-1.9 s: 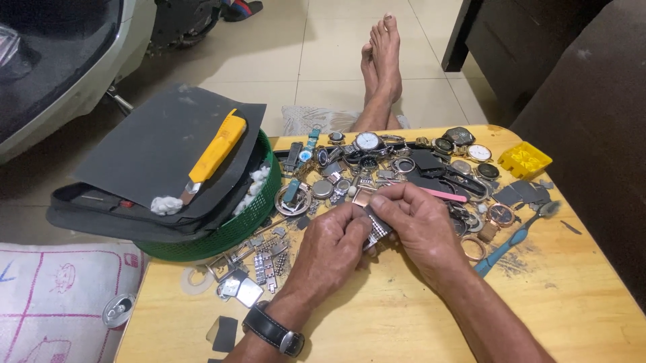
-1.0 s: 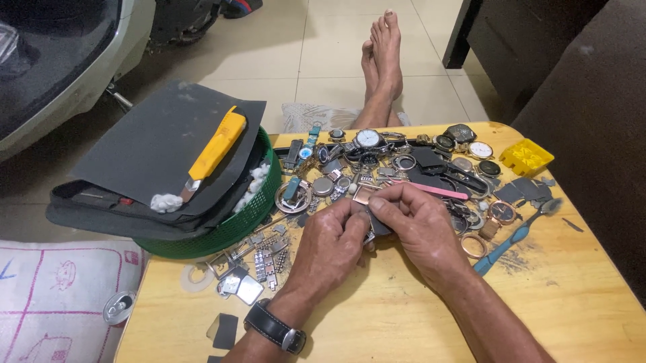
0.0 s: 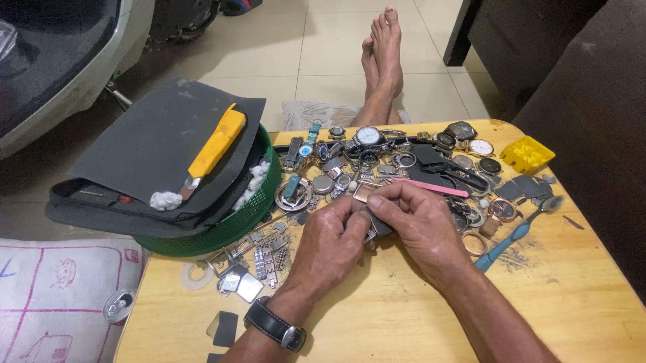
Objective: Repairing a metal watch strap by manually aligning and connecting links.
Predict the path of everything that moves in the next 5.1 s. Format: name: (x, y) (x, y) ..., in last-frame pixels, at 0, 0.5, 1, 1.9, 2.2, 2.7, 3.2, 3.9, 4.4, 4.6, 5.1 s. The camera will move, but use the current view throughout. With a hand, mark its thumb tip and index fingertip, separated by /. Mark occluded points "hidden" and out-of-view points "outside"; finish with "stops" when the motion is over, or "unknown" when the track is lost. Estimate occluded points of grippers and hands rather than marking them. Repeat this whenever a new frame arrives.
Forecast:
right hand: (368, 201)/(368, 197) (367, 197)/(371, 183) (367, 198)/(377, 185) (372, 203)/(377, 188) (381, 194)/(387, 184) (375, 199)/(385, 182) (379, 195)/(387, 183) (372, 202)/(385, 181) (382, 194)/(390, 184) (373, 199)/(377, 192) (382, 194)/(387, 184)

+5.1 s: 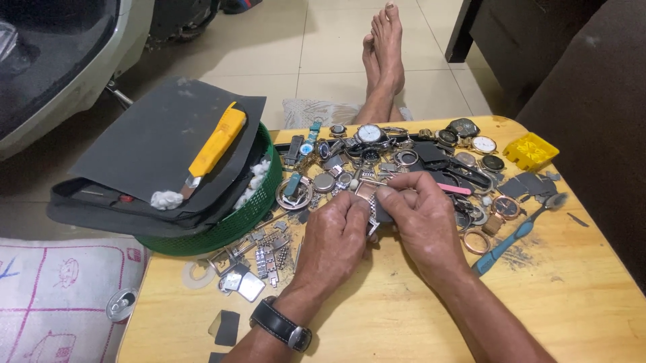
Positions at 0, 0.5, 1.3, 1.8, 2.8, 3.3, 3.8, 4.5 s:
left hand: (359, 205)/(372, 220) (354, 203)/(370, 217) (354, 202)/(369, 216) (355, 203)/(370, 216) (362, 214)/(375, 229) (365, 220)/(375, 230) (363, 215)/(378, 225) (366, 213)/(375, 226)
right hand: (382, 192)/(387, 182) (372, 201)/(386, 180) (379, 198)/(386, 180) (381, 191)/(387, 180) (368, 196)/(377, 182) (377, 188)/(384, 178) (374, 195)/(385, 179) (374, 200)/(386, 181)

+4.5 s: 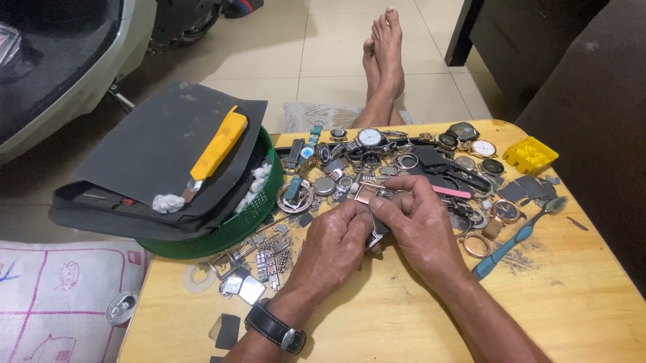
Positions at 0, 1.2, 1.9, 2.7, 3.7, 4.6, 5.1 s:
left hand: (366, 218)/(375, 231) (357, 216)/(373, 227) (354, 210)/(368, 221) (359, 208)/(367, 222) (358, 215)/(373, 220) (361, 217)/(375, 228) (363, 218)/(375, 228)
right hand: (374, 205)/(386, 186) (372, 209)/(384, 185) (381, 198)/(390, 185) (375, 211)/(382, 180) (370, 202)/(368, 187) (368, 199)/(382, 185) (373, 202)/(386, 187)

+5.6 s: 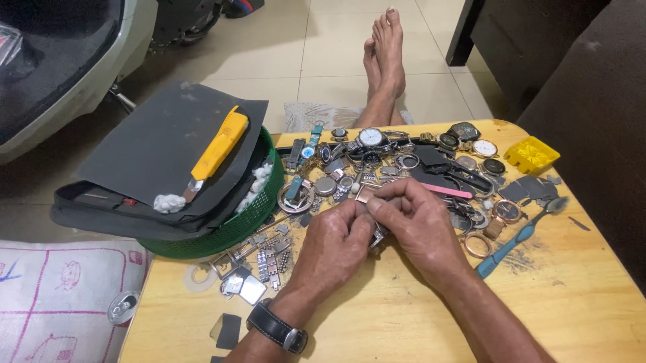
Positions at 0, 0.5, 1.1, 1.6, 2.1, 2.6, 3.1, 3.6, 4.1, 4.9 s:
left hand: (365, 221)/(374, 234) (367, 220)/(376, 232) (364, 220)/(375, 231) (364, 220)/(376, 232) (364, 218)/(374, 231) (361, 217)/(375, 229) (354, 212)/(370, 222) (356, 211)/(370, 221) (357, 214)/(371, 227) (365, 223)/(377, 235)
right hand: (367, 203)/(373, 197) (372, 199)/(379, 185) (377, 197)/(386, 183) (379, 197)/(386, 187) (377, 204)/(389, 188) (376, 197)/(383, 186) (372, 208)/(381, 190) (381, 197)/(389, 185) (373, 201)/(387, 186) (374, 198)/(383, 187)

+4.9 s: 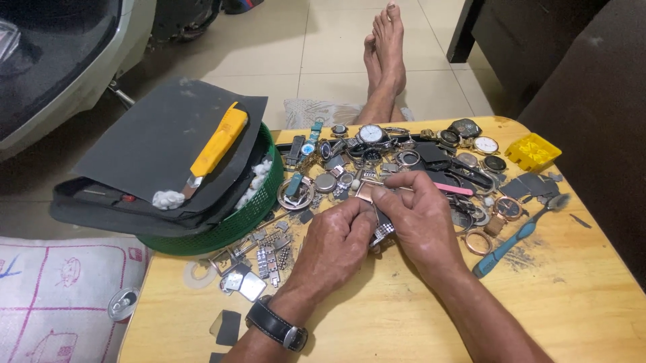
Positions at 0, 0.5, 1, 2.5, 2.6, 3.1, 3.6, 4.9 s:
left hand: (365, 218)/(377, 230) (361, 214)/(376, 229) (366, 215)/(373, 227) (359, 202)/(372, 211) (359, 203)/(372, 212) (356, 204)/(370, 210) (360, 207)/(366, 217) (359, 208)/(367, 216)
right hand: (374, 193)/(384, 182) (371, 197)/(384, 180) (375, 195)/(382, 185) (378, 197)/(380, 193) (381, 192)/(383, 189) (376, 200)/(376, 196) (377, 205)/(381, 198) (377, 211)/(380, 209)

